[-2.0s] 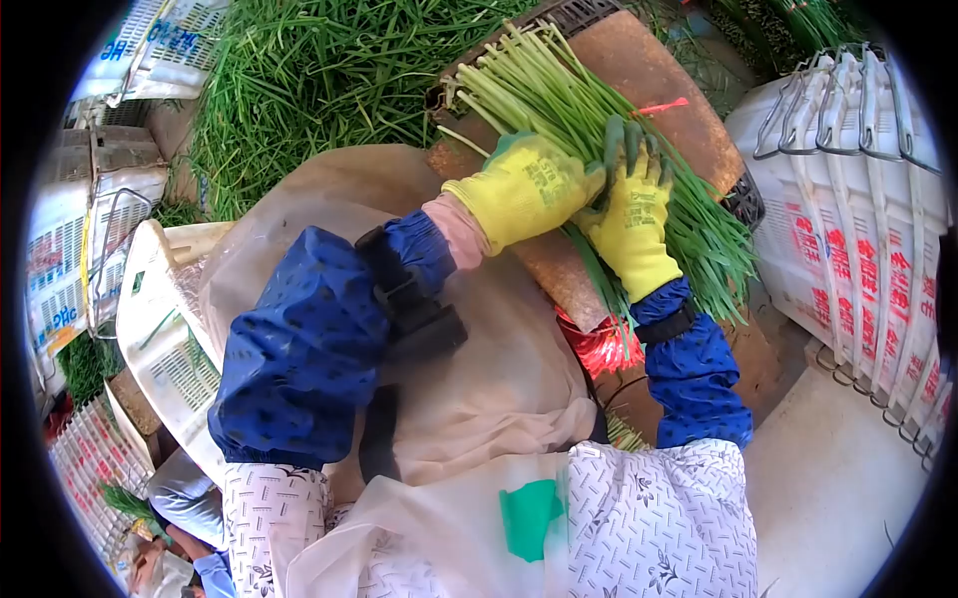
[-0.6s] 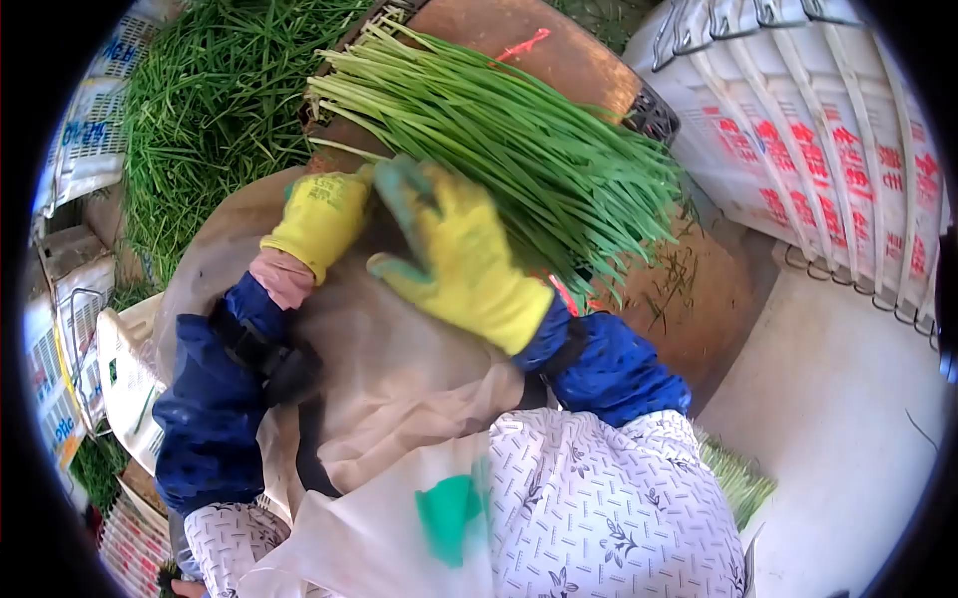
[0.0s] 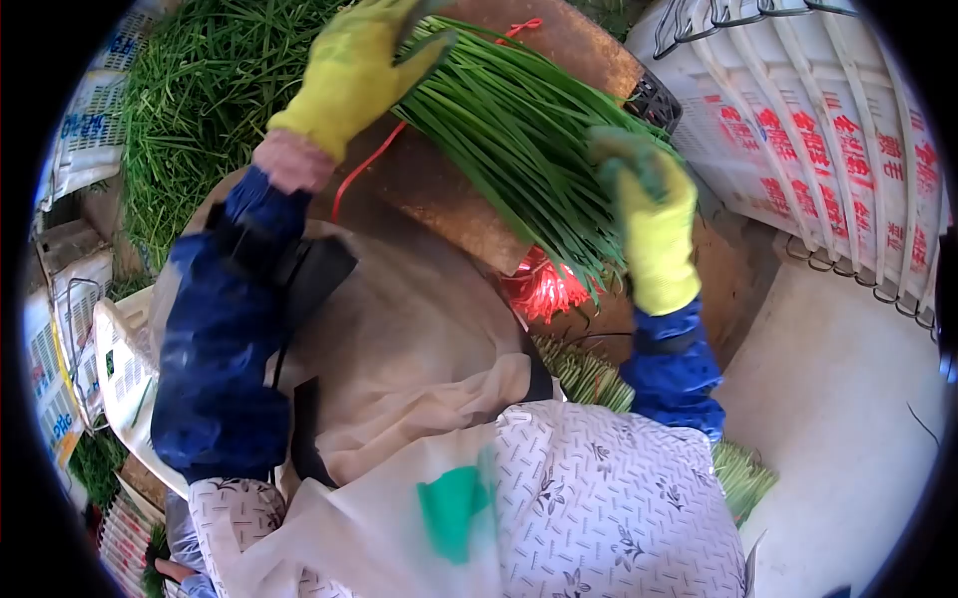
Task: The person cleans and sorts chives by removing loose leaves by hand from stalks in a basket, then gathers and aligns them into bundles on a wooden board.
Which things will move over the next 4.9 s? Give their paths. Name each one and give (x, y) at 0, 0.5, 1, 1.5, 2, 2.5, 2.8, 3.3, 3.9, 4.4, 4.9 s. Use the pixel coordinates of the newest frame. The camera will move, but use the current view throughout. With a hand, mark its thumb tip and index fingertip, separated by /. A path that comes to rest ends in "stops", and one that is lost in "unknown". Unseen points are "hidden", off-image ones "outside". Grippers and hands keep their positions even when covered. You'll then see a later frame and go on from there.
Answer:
left hand: (443, 45)/outside (452, 55)/(448, 19) (454, 58)/(446, 20) (453, 60)/(446, 21) (452, 62)/(448, 19) (453, 61)/(449, 20) (457, 61)/(451, 19) (444, 53)/(455, 20) (418, 57)/(431, 24) (214, 38)/outside (182, 435)/(183, 431)
right hand: (621, 173)/(606, 135) (680, 70)/(610, 73) (649, 143)/(626, 130) (695, 141)/(717, 108) (575, 186)/(606, 115) (662, 169)/(659, 155) (701, 228)/(683, 207) (720, 223)/(738, 209) (427, 106)/(502, 30) (431, 106)/(472, 32) (484, 58)/(493, 28)

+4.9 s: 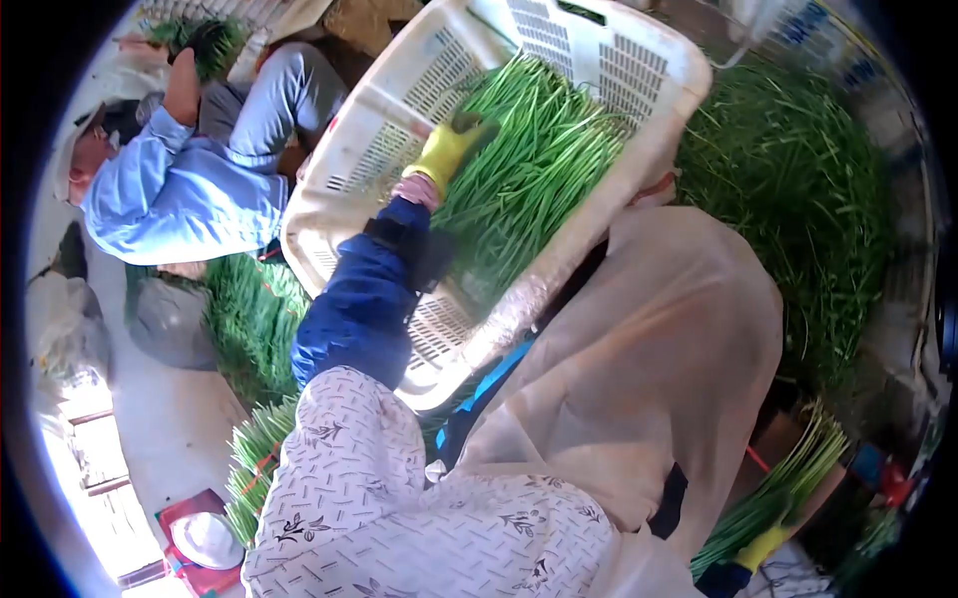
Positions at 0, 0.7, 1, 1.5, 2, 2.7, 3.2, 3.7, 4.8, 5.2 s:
handful of green chives: hidden (556, 181) (558, 184) (568, 168) (495, 180) (500, 183) (456, 196) (527, 208) (613, 416) (643, 336)
left hand: (491, 129)/(487, 123) (614, 195)/(585, 144) (603, 171)/(575, 128) (586, 151)/(569, 132) (511, 161)/(504, 136) (519, 192)/(502, 157) (573, 189)/(563, 144) (562, 153)/(556, 134) (569, 414)/(605, 393) (563, 323)/(610, 319)
right hand: (785, 505)/(800, 501) (784, 464)/(808, 455) (779, 458)/(801, 445) (798, 377)/(823, 349) (535, 153)/(543, 101) (483, 136)/(490, 129) (444, 181)/(439, 169) (743, 134)/(747, 107) (833, 390)/(819, 333) (748, 496)/(760, 461)

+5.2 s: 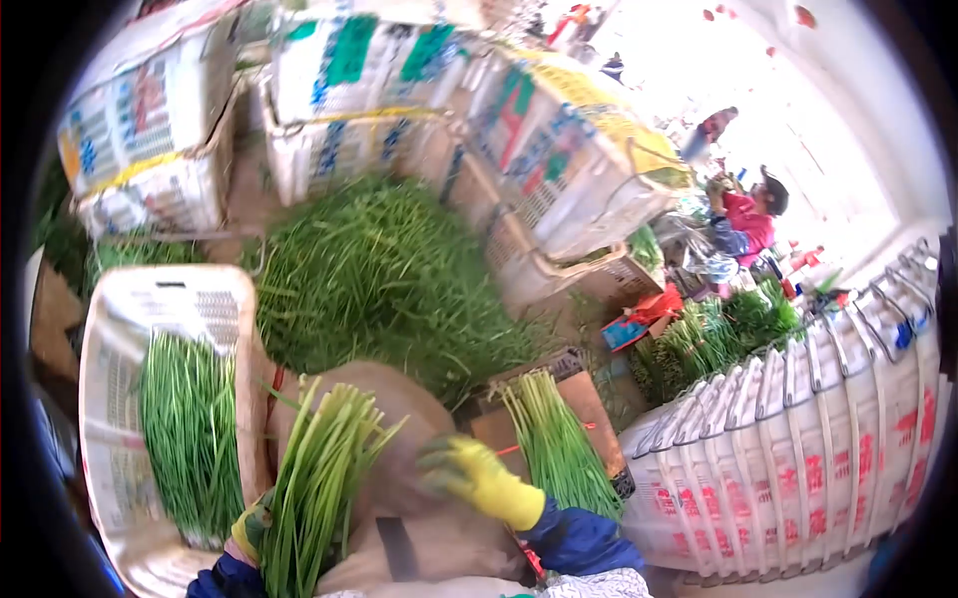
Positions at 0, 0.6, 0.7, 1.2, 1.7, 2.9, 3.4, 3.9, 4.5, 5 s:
handful of green chives: (317, 478) (301, 307) (307, 305) (344, 238) (395, 345) (375, 370) (314, 464) (310, 468) (300, 476) (301, 481)
left hand: (266, 507)/(295, 486) (242, 335)/(284, 293) (284, 346)/(318, 294) (347, 270)/(367, 233) (354, 361)/(375, 361) (354, 467)/(357, 475) (303, 562)/(297, 531) (291, 546)/(292, 530) (285, 559)/(297, 545) (281, 555)/(301, 551)
right hand: (430, 487)/(423, 467) (320, 432)/(332, 365) (337, 414)/(352, 351) (353, 344)/(374, 288) (419, 363)/(422, 360) (408, 389)/(405, 354) (398, 317)/(375, 314) (504, 283)/(493, 287) (353, 367)/(351, 355) (342, 398)/(330, 363)

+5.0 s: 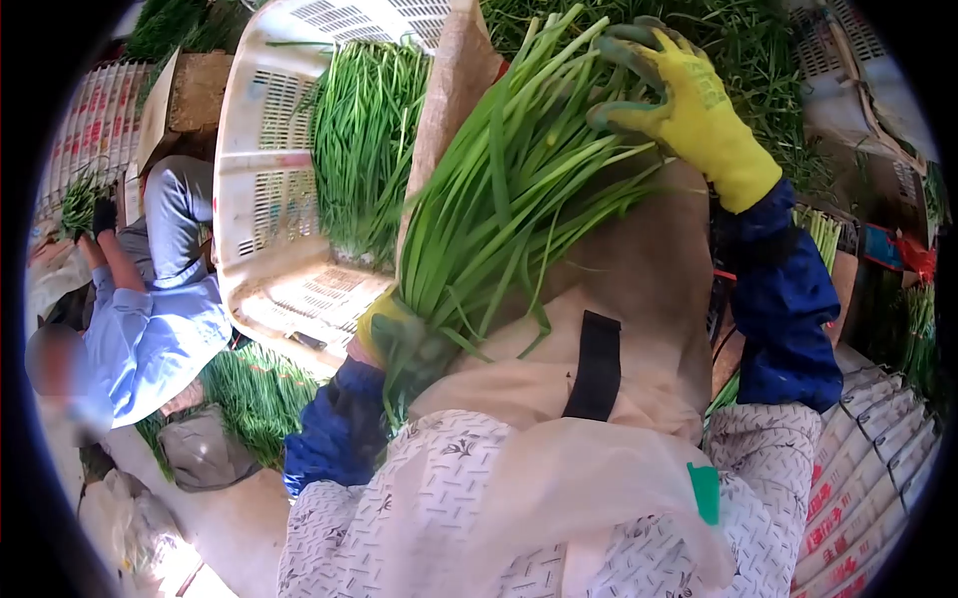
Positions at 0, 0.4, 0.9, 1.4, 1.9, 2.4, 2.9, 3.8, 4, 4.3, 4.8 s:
handful of green chives: (491, 209) (494, 204) (473, 180) (484, 189) (493, 189) (484, 205) (479, 208) (504, 209) (514, 191) (521, 180) (513, 219)
left hand: (413, 311)/(446, 308) (404, 298)/(433, 293) (431, 302)/(454, 296) (428, 313)/(450, 305) (421, 319)/(441, 309) (415, 310)/(428, 322) (412, 332)/(450, 299) (444, 334)/(448, 288) (442, 315)/(455, 287) (445, 323)/(463, 286) (469, 352)/(487, 289)
right hand: (605, 103)/(601, 43) (630, 62)/(634, 41) (674, 81)/(664, 38) (603, 104)/(617, 74) (641, 79)/(624, 74) (631, 74)/(619, 24) (727, 33)/(748, 22) (637, 77)/(624, 53) (638, 64)/(618, 46) (657, 69)/(634, 50) (740, 45)/(744, 20)

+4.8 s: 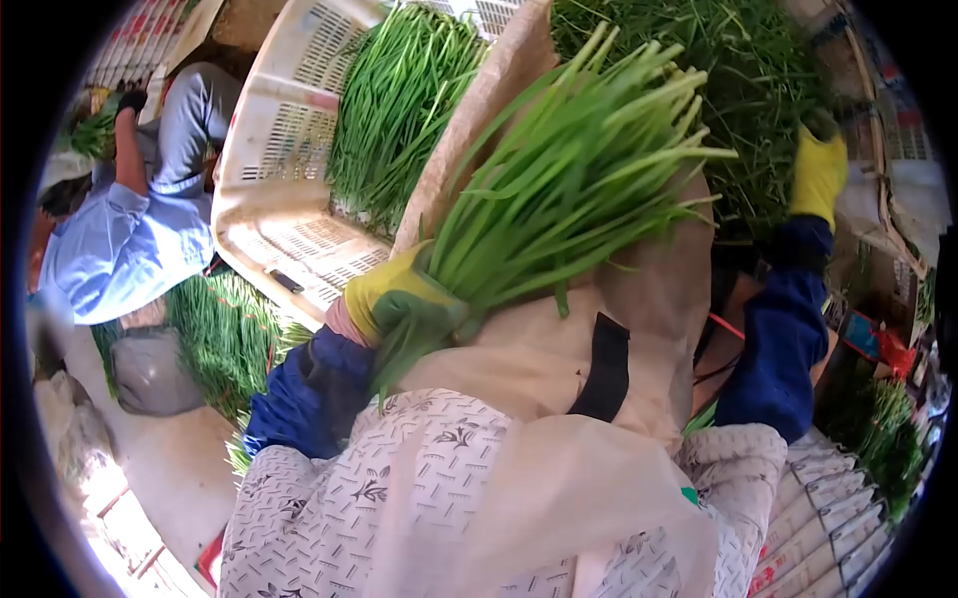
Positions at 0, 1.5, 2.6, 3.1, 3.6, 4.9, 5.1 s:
handful of green chives: (539, 202) (566, 132) (542, 204) (559, 197) (552, 202) (559, 189) (545, 170)
left hand: (463, 318)/(493, 264) (426, 237)/(470, 144) (454, 238)/(533, 205) (450, 246)/(500, 218) (446, 245)/(502, 206) (466, 260)/(475, 165) (455, 278)/(451, 193)
right hand: (783, 111)/(794, 89) (748, 112)/(739, 97) (636, 133)/(668, 125) (768, 77)/(778, 77) (662, 162)/(674, 127) (790, 164)/(806, 155) (780, 237)/(765, 236)

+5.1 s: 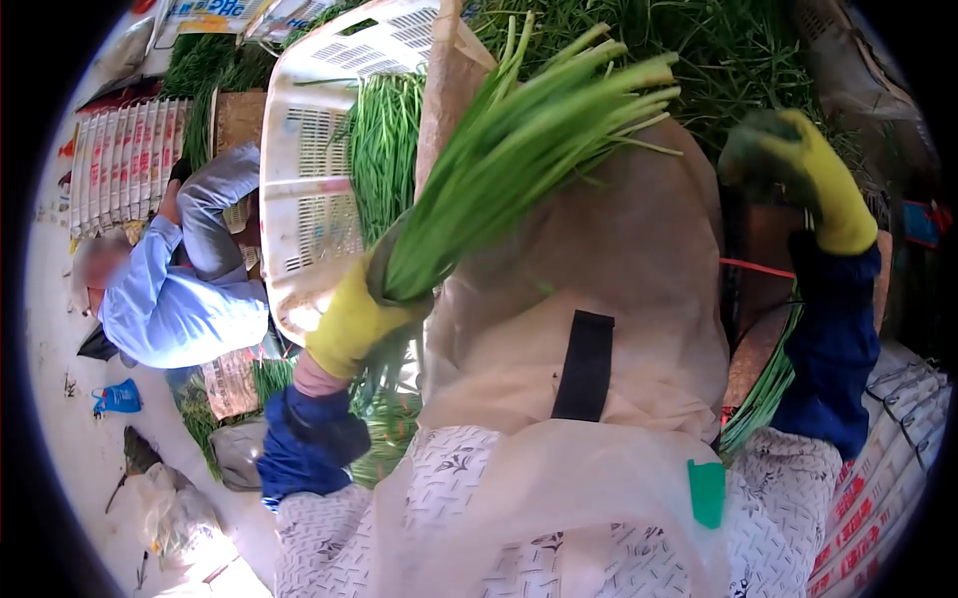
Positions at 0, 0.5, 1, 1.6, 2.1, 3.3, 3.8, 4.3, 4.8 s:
handful of green chives: (479, 187) (497, 89) outside (427, 232) (436, 217) (454, 191) (445, 200) (896, 442) hidden
left hand: (430, 305)/(411, 237) (506, 199)/(498, 123) (352, 139)/(406, 7) (345, 184)/(368, 146) (361, 139)/(399, 85) (363, 100)/(378, 80) (290, 72)/(323, 34) unknown
right hand: (735, 141)/(727, 150) (536, 70)/(478, 77) outside (524, 316)/(487, 205) (471, 267)/(478, 199) (360, 93)/(313, 114) unknown

